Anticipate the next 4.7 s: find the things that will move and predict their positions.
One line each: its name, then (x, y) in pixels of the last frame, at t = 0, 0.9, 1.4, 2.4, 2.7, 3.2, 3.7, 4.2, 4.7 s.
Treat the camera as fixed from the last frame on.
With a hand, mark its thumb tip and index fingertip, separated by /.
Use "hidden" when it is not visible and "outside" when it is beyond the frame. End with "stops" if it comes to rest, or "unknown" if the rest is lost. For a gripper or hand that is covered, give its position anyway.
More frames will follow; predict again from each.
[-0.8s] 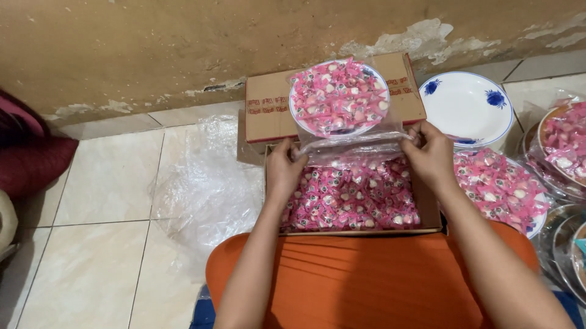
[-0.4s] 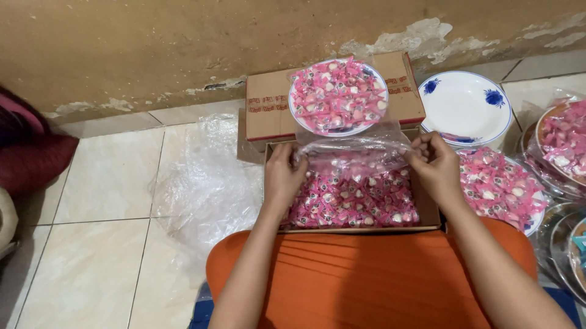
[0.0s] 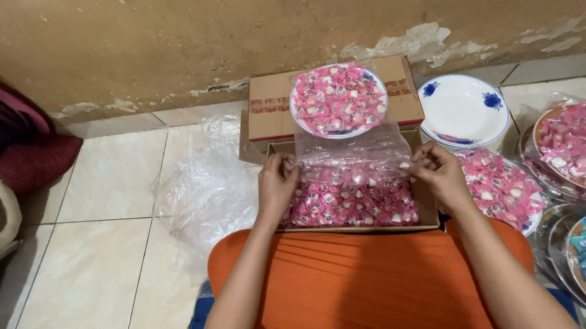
white plate of pink candies: (338, 101) (338, 101) (339, 99) (335, 102) (340, 106) (331, 129) (333, 134) (338, 148) (342, 158)
clear plastic bag: (346, 135) (349, 141) (346, 136) (339, 128) (343, 131) (333, 137) (333, 138) (338, 149) (342, 158)
left hand: (298, 171)/(294, 163) (275, 173)/(281, 171) (300, 150)/(298, 145) (299, 130)/(303, 135) (303, 127)/(307, 130) (295, 164)/(298, 159) (297, 166)/(292, 165) (294, 163)/(300, 162) (295, 172)/(300, 165)
right hand: (409, 168)/(417, 159) (441, 163)/(436, 162) (388, 158)/(384, 142) (381, 156)/(375, 147) (381, 158)/(376, 153) (383, 168)/(382, 169) (400, 141)/(388, 139) (398, 129)/(373, 135) (393, 147)/(378, 149)

